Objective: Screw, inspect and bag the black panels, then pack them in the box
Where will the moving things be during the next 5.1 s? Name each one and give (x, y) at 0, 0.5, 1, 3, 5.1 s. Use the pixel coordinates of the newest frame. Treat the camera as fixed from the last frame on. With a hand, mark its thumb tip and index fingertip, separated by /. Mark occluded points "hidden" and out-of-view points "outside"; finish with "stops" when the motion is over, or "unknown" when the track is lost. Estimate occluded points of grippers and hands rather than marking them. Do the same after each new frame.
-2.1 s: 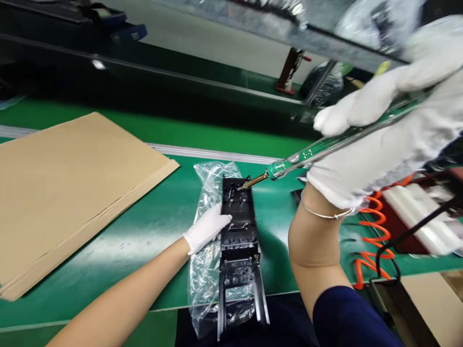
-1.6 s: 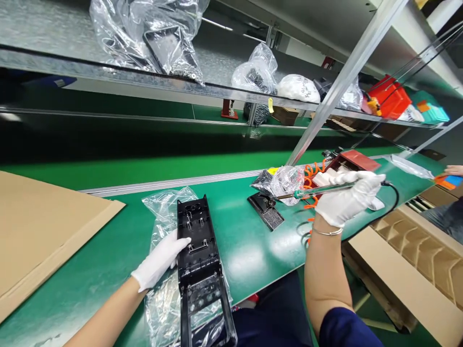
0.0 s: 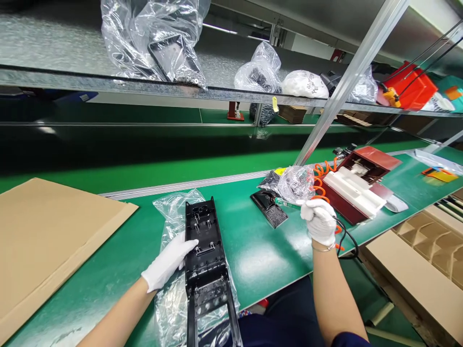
black plastic panel: (207, 268) (205, 251) (222, 247) (219, 255) hidden
left hand: (204, 239)/(202, 235) (185, 226)/(189, 212) (119, 224)/(142, 207) (129, 226)/(139, 218) unknown
right hand: (314, 207)/(307, 206) (268, 261)/(267, 250) (285, 245)/(281, 239) unknown

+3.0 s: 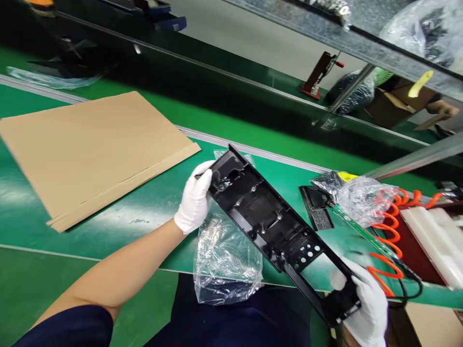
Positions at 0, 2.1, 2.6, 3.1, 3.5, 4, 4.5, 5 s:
black plastic panel: (281, 237) hidden (218, 229) (217, 219) (218, 219) (225, 228) stops
small black slider button: hidden hidden hidden hidden hidden (249, 153) (214, 151) (218, 155)

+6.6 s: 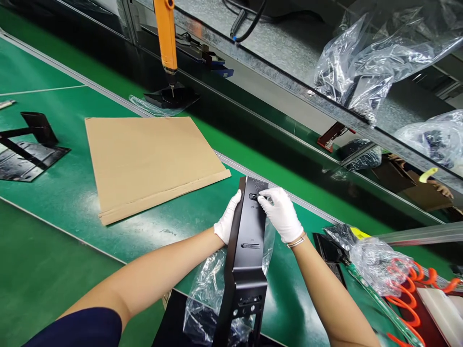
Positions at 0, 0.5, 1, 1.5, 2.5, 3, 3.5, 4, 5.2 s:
right hand: (259, 197)/(258, 195) (281, 189)/(278, 184) unknown

